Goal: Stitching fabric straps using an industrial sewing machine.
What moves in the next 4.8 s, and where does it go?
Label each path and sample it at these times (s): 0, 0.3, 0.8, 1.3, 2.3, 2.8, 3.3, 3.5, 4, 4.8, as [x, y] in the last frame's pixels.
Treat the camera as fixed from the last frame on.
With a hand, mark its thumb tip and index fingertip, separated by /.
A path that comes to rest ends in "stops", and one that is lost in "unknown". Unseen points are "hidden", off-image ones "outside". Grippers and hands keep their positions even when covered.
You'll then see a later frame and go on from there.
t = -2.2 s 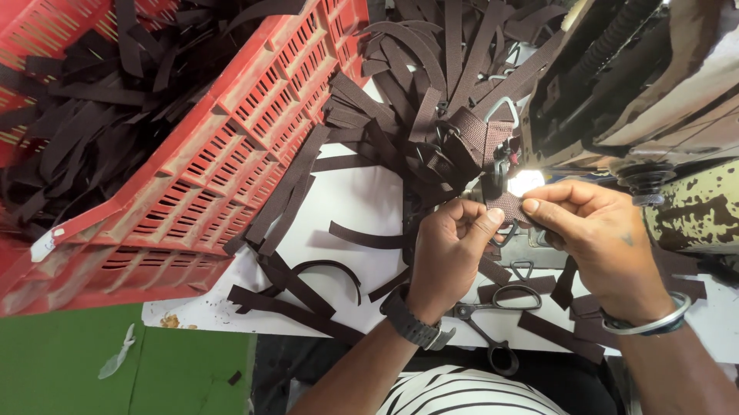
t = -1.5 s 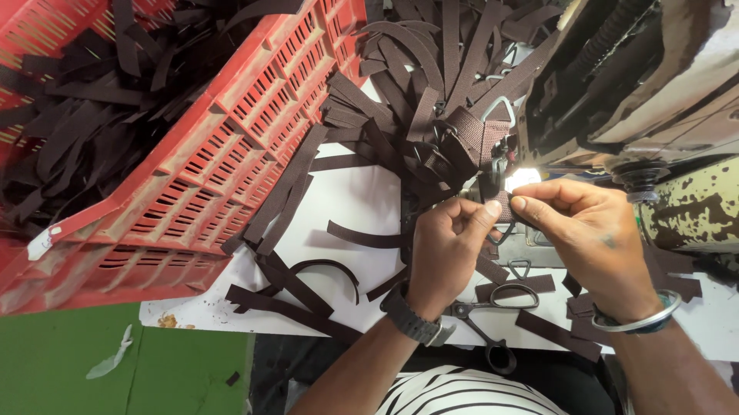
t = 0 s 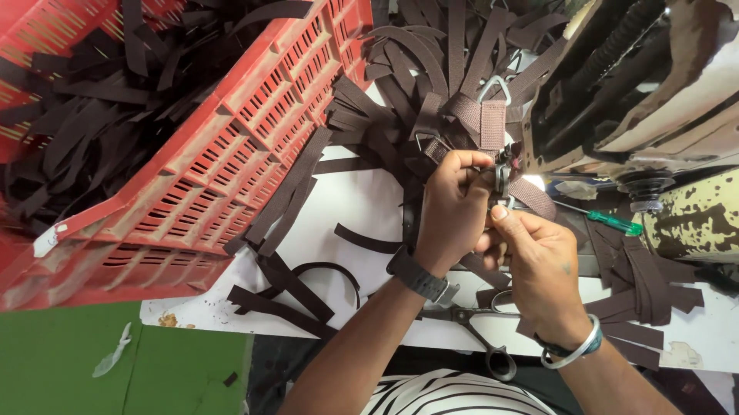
bunch of stitched brown straps: [433, 104] [433, 104] [433, 106] [442, 112] [443, 125] [442, 128] [439, 128] [433, 122] [443, 130] [443, 130]
brown webbing loop with triangular ring: [501, 194] [503, 192] [510, 192] [514, 192] [507, 213] [508, 202] [498, 151] stops
short brown webbing strip: [487, 272] [487, 272] [487, 272] [487, 272] [487, 272] [487, 272] [487, 272] [487, 272] [487, 272] [482, 245]
left hand: [490, 179]/[492, 168] [490, 174]/[493, 163] [485, 193]/[499, 157] [494, 194]/[495, 156] [522, 266]/[492, 208] [520, 247]/[493, 187] [450, 229]/[449, 214] [441, 197]/[443, 188] [441, 235]/[446, 232] [482, 258]/[492, 253]
right hand: [498, 208]/[482, 221] [499, 204]/[483, 216] [518, 210]/[515, 210] [540, 183]/[540, 185] [533, 214]/[527, 211] [517, 218]/[511, 219] [569, 238]/[578, 220] [564, 240]/[572, 222] [549, 288]/[548, 266] [538, 259]/[539, 252]

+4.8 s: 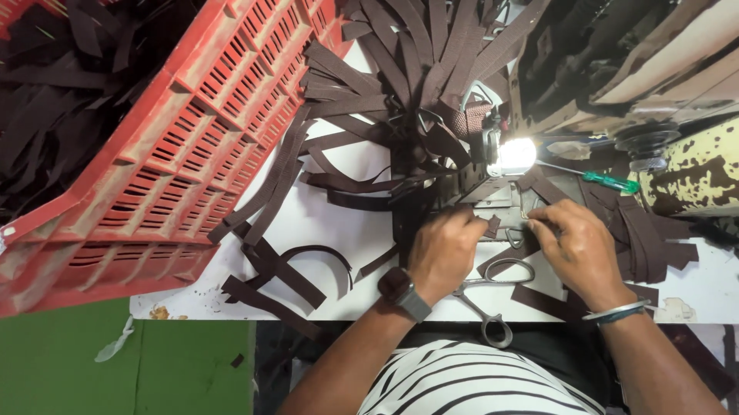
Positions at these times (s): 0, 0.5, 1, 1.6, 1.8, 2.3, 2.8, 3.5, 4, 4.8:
short brown webbing strip: [464, 217] [488, 226] [503, 251] [498, 243] [506, 239] [500, 234] [504, 229] [497, 205] [492, 171] [488, 178]
triangular metal ring: [515, 236] [520, 228] [535, 220] [512, 235] [487, 243] [504, 229] [497, 250] [497, 241] [491, 202] [487, 205]
left hand: [474, 230]/[483, 225] [477, 238]/[486, 203] [484, 249]/[498, 228] [479, 244]/[496, 225] [490, 231]/[489, 218] [476, 234]/[468, 205] [488, 219]/[487, 187] [488, 201]/[485, 178] [474, 166]/[475, 140] [457, 172]/[455, 138]
right hand: [532, 228]/[533, 220] [527, 236]/[533, 230] [554, 217]/[542, 204] [529, 224]/[514, 216] [515, 239]/[498, 225] [538, 240]/[531, 226] [520, 239]/[514, 235] [503, 225]/[495, 239] [498, 186]/[488, 198] [500, 188]/[487, 202]

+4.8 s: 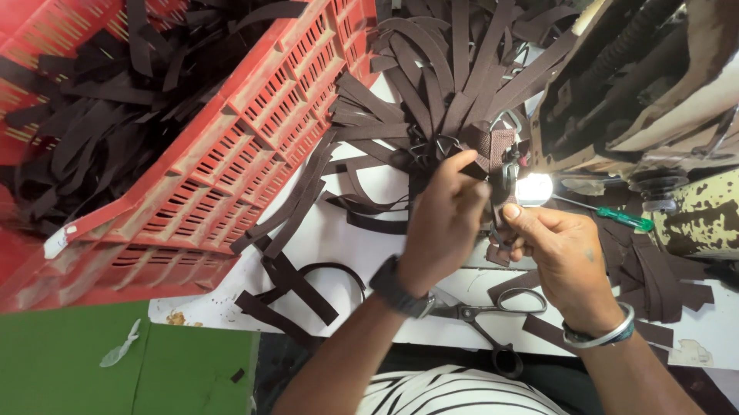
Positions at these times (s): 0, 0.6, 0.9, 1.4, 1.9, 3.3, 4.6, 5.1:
long brown webbing strap: [281, 325] [294, 339] [295, 326] [307, 285] [459, 299] [566, 234] [532, 221] [525, 220]
left hand: [476, 197]/[475, 166] [324, 338]/[321, 303] [323, 318]/[317, 291] [318, 264]/[306, 275] [440, 311]/[408, 300] [506, 222]/[502, 223] [500, 221]/[499, 226] [498, 216]/[487, 197]
right hand: [515, 215]/[502, 227] [557, 237]/[541, 243] [552, 240]/[535, 247] [532, 261]/[517, 265] [502, 288]/[498, 270] [569, 216]/[563, 211] [536, 207]/[526, 203] [534, 206]/[539, 192]

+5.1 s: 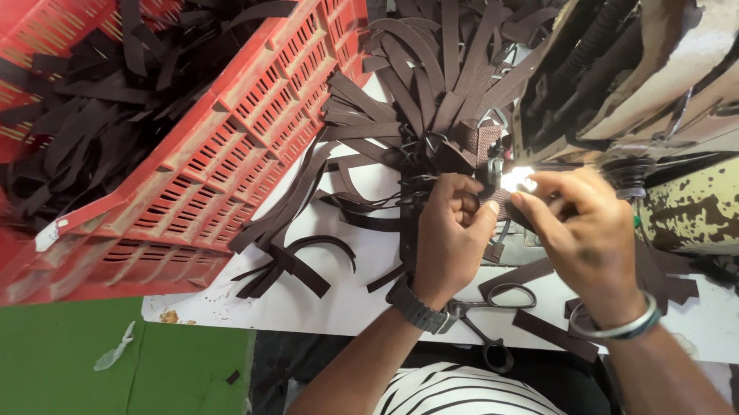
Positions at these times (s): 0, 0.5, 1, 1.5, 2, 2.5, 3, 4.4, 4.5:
short brown webbing strip: [494, 210] [498, 212] [497, 183] [496, 179] [501, 181] [504, 185] [504, 184] [505, 191] [501, 155]
triangular metal ring: [499, 232] [497, 231] [500, 202] [501, 198] [504, 197] [523, 180] [520, 181] [507, 136] [506, 133]
long brown webbing strap: [516, 212] [531, 221] [527, 196] [528, 191] [532, 189] hidden hidden hidden [460, 140]
left hand: [492, 211]/[481, 193] [485, 207]/[487, 198] [485, 178]/[488, 166] [482, 171]/[486, 160] [481, 175]/[512, 153] [490, 195]/[493, 162] [488, 193]/[496, 164] [508, 237]/[495, 181] [498, 237]/[490, 191]
right hand: [526, 201]/[532, 188] [496, 239]/[484, 262] [492, 210]/[477, 223] [491, 200]/[479, 217] [495, 199]/[483, 215] [527, 193]/[531, 182] [529, 186]/[536, 186] [508, 211]/[500, 225] [526, 216]/[519, 224]

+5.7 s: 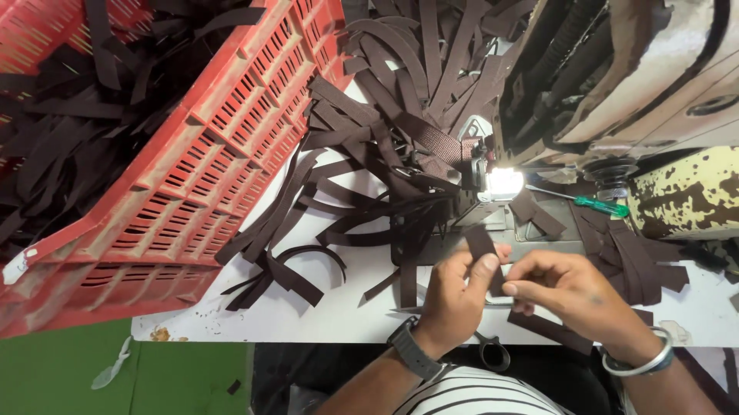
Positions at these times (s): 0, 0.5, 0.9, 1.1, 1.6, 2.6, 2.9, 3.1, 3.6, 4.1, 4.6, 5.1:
short brown webbing strip: [486, 258] [486, 267] [475, 268] [482, 269] [492, 283] [490, 294] [498, 280] [515, 276] [496, 278] [492, 270] [495, 268] [488, 230]
triangular metal ring: hidden hidden hidden hidden [536, 256] [518, 279] [502, 269] [501, 276] [489, 281] [476, 286] [487, 286] [490, 265]
left hand: [490, 263]/[503, 255] [479, 276]/[492, 249] [467, 280]/[478, 241] [470, 279]/[480, 251] [472, 290]/[490, 259] [465, 295]/[493, 276] [482, 273]/[488, 250] [489, 274]/[496, 248] [488, 279]/[484, 264] [477, 248]/[482, 222] [488, 256]/[484, 224] [479, 221]/[472, 203]
right hand: [517, 287]/[512, 282] [697, 140]/[699, 138] unknown

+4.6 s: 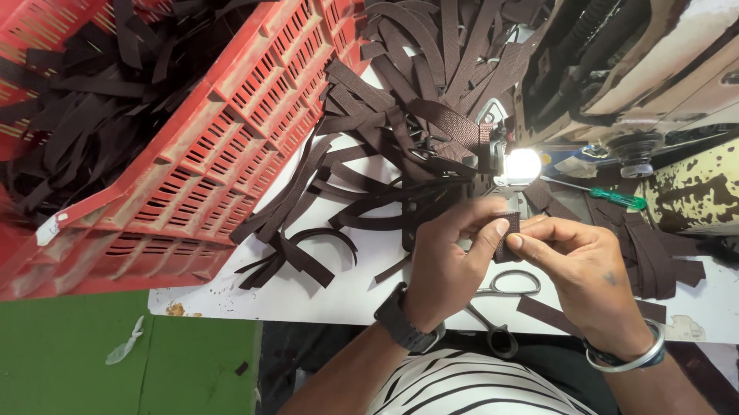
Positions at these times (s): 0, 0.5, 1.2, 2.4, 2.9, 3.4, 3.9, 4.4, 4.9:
short brown webbing strip: [508, 235] [502, 200] [492, 177] [492, 186] [492, 186] [492, 191] stops
triangular metal ring: [499, 258] [503, 239] [489, 212] [493, 216] [493, 216] [497, 223] stops
long brown webbing strap: [305, 261] [305, 261] [305, 261] [307, 238] [502, 298] [562, 236] [562, 231] [548, 233] [547, 232]
left hand: [501, 231]/[499, 199] [493, 197]/[487, 179] [484, 167]/[481, 152] [323, 234]/[331, 221] [496, 252]/[501, 231] [499, 206]/[492, 199] [487, 194]/[493, 203] [490, 198]/[492, 209] [493, 201]/[493, 214]
right hand: [518, 245]/[511, 245] [512, 216]/[502, 229] [493, 190]/[489, 207] [548, 240]/[533, 243] [545, 282]/[526, 260] [547, 198]/[539, 182] [547, 193]/[539, 181] [527, 193]/[517, 186] [523, 195]/[515, 186]

